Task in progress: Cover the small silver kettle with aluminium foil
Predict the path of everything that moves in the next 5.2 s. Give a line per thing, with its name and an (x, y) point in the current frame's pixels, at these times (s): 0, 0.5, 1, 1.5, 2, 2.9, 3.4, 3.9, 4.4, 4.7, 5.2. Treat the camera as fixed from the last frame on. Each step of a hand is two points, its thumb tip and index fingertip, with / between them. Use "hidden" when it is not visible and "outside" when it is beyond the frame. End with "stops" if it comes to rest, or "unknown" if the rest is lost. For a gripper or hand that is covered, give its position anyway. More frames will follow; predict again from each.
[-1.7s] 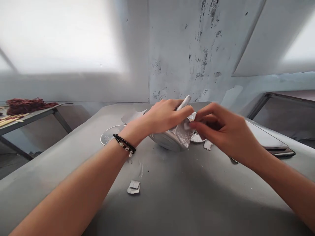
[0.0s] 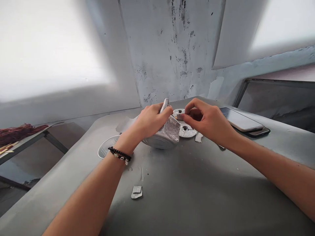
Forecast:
small piece of aluminium foil: (179, 117) (175, 126) (173, 119) (176, 133) (175, 123) (176, 118) (174, 128) stops
right hand: (178, 116)/(187, 117) (174, 124)/(181, 125) (176, 124)/(181, 124) (177, 136)/(177, 132) (178, 130)/(179, 130) (181, 120)/(178, 122) (179, 131)/(178, 133) (179, 132)/(176, 131) (180, 130)/(179, 131) (180, 130)/(179, 132) (180, 132)/(181, 134)

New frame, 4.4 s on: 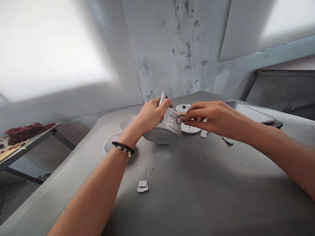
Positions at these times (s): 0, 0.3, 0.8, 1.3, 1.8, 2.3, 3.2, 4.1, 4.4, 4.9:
right hand: (185, 124)/(184, 126) (185, 125)/(184, 127) (185, 126)/(186, 129) (185, 127)/(186, 129) (184, 132)/(185, 131) (186, 131)/(189, 133) (185, 130)/(183, 131) (185, 132)/(189, 135) (184, 132)/(187, 136) (183, 126)/(187, 130)

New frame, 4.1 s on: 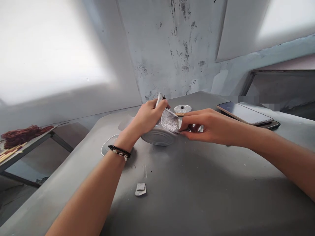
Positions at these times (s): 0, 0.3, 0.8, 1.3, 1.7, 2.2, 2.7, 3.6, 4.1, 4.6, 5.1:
small piece of aluminium foil: (179, 123) (179, 122) (178, 123) (177, 127) (176, 125) (178, 124) (175, 126) (173, 128) (176, 129) (177, 129) (177, 124)
left hand: (166, 101)/(169, 112) (166, 100)/(168, 111) (167, 101)/(169, 112) (166, 101)/(169, 112) (165, 100)/(169, 111) (166, 100)/(168, 112) (166, 101)/(169, 112) (172, 101)/(171, 114) stops
right hand: (183, 133)/(187, 137) (182, 134)/(185, 137) (180, 128)/(185, 131) (178, 132)/(185, 137) (179, 129)/(185, 133) (181, 130)/(186, 134) (179, 129)/(184, 133) (175, 134)/(185, 137) (178, 130)/(182, 135) (180, 133)/(185, 138) (181, 128)/(184, 133)

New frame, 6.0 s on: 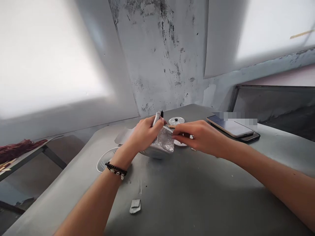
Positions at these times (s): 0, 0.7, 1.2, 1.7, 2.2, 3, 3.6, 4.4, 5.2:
small piece of aluminium foil: (170, 132) (169, 144) (169, 132) (170, 133) (167, 130) (166, 134) stops
right hand: (174, 139)/(177, 143) (172, 149)/(180, 154) (174, 141)/(178, 147) (174, 150)/(180, 155) (172, 133)/(172, 136) (170, 142)/(166, 145) (173, 134)/(169, 135) (174, 133)/(169, 134) (174, 138)/(169, 142)

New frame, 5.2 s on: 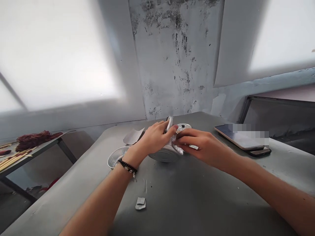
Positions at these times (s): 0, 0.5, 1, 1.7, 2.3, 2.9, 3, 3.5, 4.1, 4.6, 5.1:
left hand: (177, 125)/(172, 135) (177, 124)/(171, 135) (177, 124)/(171, 136) (173, 123)/(171, 133) (173, 123)/(171, 133) (172, 122)/(172, 132) (172, 122)/(172, 131) (169, 122)/(171, 131) (169, 121)/(169, 131) stops
right hand: (183, 142)/(177, 146) (184, 140)/(181, 142) (184, 138)/(179, 140) (184, 140)/(180, 142) (183, 138)/(181, 141) (181, 143)/(181, 147) (182, 141)/(181, 144) (182, 143)/(180, 146) (181, 143)/(179, 145) (181, 145)/(178, 147) (182, 145)/(178, 148)

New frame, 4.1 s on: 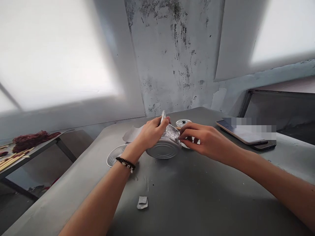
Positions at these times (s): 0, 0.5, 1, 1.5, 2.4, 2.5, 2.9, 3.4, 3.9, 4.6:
left hand: (170, 117)/(170, 128) (167, 116)/(168, 128) (167, 116)/(168, 128) (165, 116)/(168, 125) stops

